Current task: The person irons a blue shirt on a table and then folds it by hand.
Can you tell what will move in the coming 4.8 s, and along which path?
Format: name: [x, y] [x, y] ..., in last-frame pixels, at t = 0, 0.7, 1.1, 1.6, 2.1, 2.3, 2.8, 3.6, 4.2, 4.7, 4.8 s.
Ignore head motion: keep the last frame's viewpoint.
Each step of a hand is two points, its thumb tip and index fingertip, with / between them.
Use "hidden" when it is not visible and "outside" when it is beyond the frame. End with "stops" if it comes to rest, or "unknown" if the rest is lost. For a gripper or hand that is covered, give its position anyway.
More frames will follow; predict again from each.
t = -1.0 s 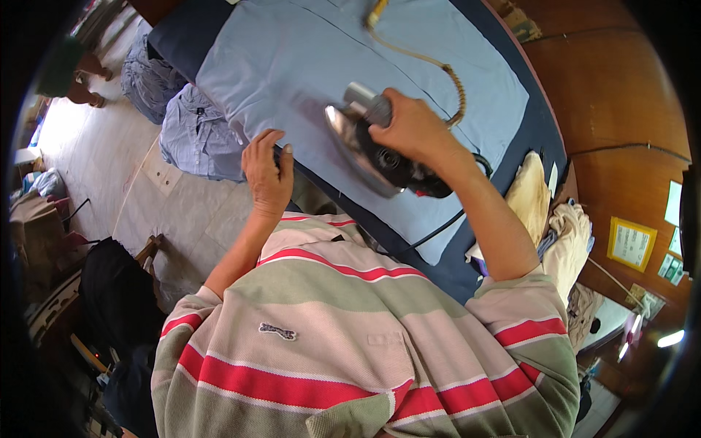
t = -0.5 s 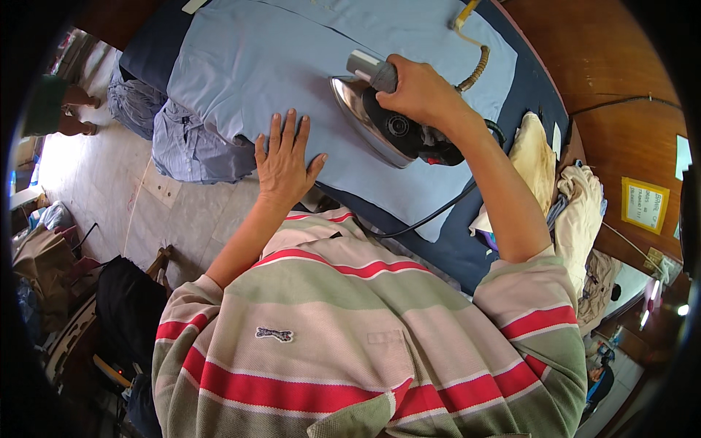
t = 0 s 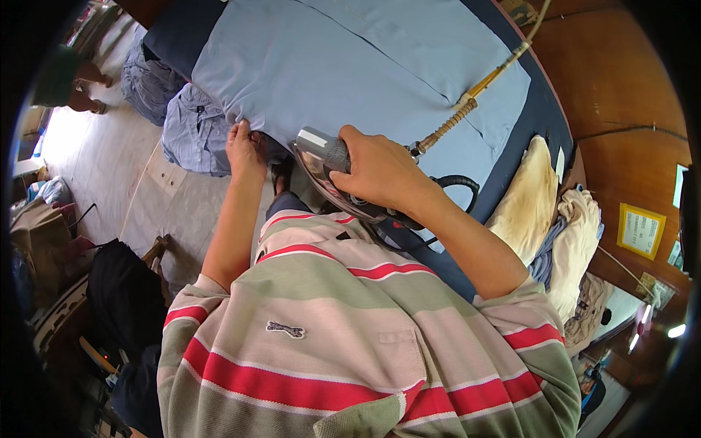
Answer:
black and silver steam iron: [348, 184] [389, 167] [414, 164] [434, 159] [452, 162] [475, 196] [490, 205] [525, 219] [544, 216] [560, 213] [563, 212]
light blue shirt: [356, 77] [363, 85] [395, 87] [395, 87] [395, 87] [395, 87] [395, 87] [381, 73] [367, 77] [365, 85] [362, 87]
left hand: [244, 119]/[243, 122] [234, 113]/[230, 117] [350, 193]/[354, 174] [399, 260]/[414, 242] [395, 260]/[413, 246] [392, 257]/[411, 246] [289, 170]/[296, 161] [296, 162]/[287, 174] [301, 181]/[315, 180] [280, 185]/[278, 174] [256, 161]/[245, 150]
right hand: [337, 176]/[348, 149] [373, 153]/[380, 130] [394, 144]/[401, 120] [406, 134]/[410, 114] [432, 128]/[441, 114] [472, 170]/[482, 167] [498, 188]/[504, 189] [543, 203]/[550, 200] [443, 34]/[446, 23] [445, 22]/[454, 5] [481, 65]/[493, 47]

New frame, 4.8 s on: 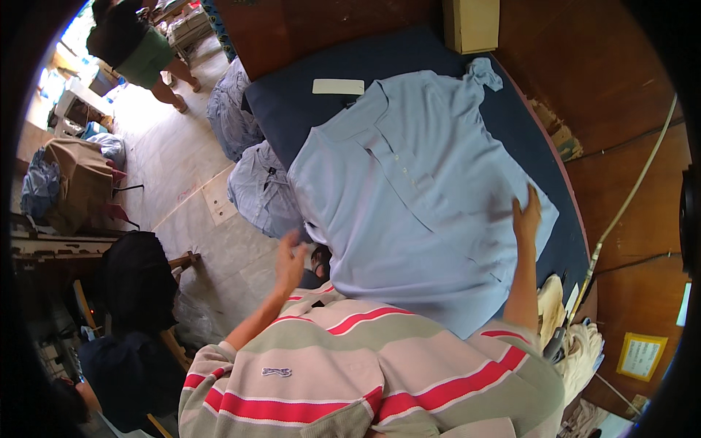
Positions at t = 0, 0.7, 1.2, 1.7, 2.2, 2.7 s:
black and silver steam iron: [556, 344] [525, 358] [523, 350] [475, 272] [403, 122] [400, 106]
light blue shirt: [411, 203] [419, 206] [438, 212] [412, 194] [392, 194] [394, 184]
left hand: [305, 245]/[298, 232] [304, 136]/[293, 130] [358, 120]/[359, 104] [371, 83]/[370, 75] [381, 87]/[376, 82] [382, 87]/[380, 82]
right hand: [516, 202]/[530, 185] [543, 352]/[551, 355] [534, 339]/[552, 334] [464, 249]/[483, 258] [418, 131]/[443, 151] [401, 111]/[422, 118]

